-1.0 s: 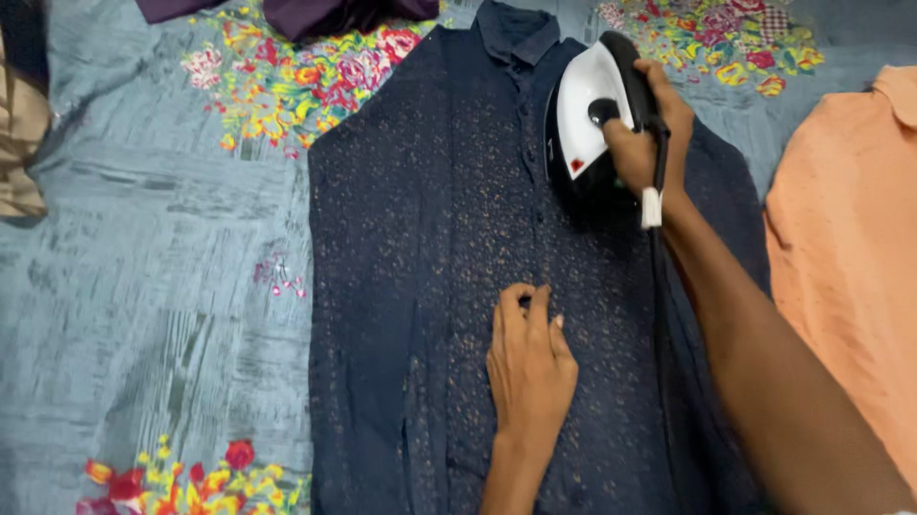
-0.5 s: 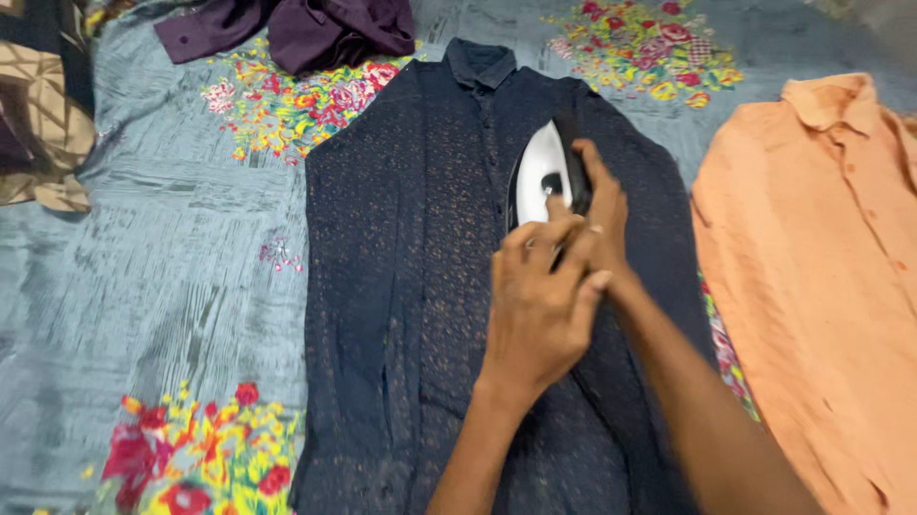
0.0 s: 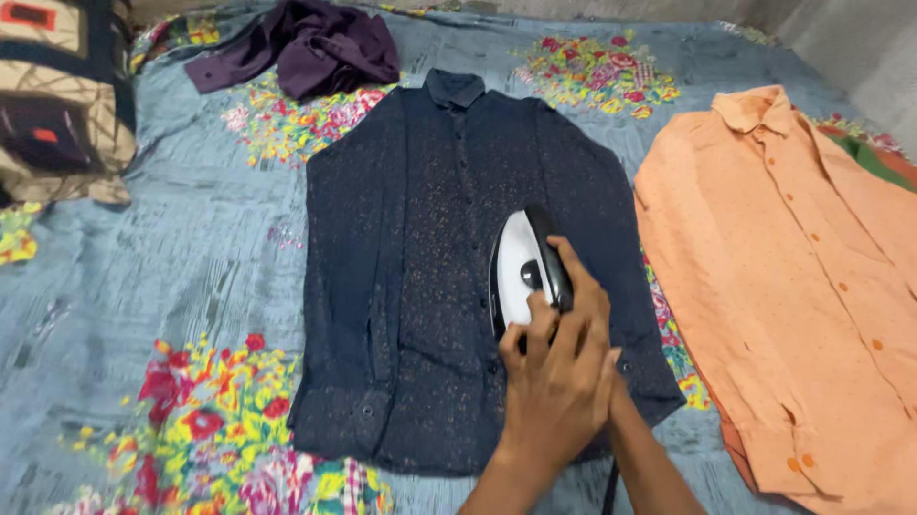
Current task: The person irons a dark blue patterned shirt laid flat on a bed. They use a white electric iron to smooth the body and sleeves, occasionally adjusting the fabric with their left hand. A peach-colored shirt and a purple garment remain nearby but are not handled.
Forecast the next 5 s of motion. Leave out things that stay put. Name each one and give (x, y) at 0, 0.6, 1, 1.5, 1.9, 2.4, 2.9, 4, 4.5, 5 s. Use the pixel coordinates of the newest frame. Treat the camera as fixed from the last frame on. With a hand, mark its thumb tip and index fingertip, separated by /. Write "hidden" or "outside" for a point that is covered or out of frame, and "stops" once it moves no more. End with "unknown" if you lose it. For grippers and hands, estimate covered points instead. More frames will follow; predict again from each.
white and black electric iron: (527, 278) (503, 372) (284, 317) (110, 160) (140, 208) stops
left hand: (612, 355)/(594, 315) (464, 367)/(464, 361) (319, 331)/(316, 323) (216, 241)/(178, 216) (244, 288)/(211, 270) (270, 300)/(230, 297) (487, 266)/(498, 312) (494, 272)/(499, 321) stops
right hand: (526, 287)/(557, 233) (513, 403)/(521, 336) (319, 407)/(328, 325) (450, 280)/(464, 234) (454, 277)/(467, 243) (514, 273)/(498, 271) (606, 282)/(575, 321) (601, 286)/(564, 324) stops

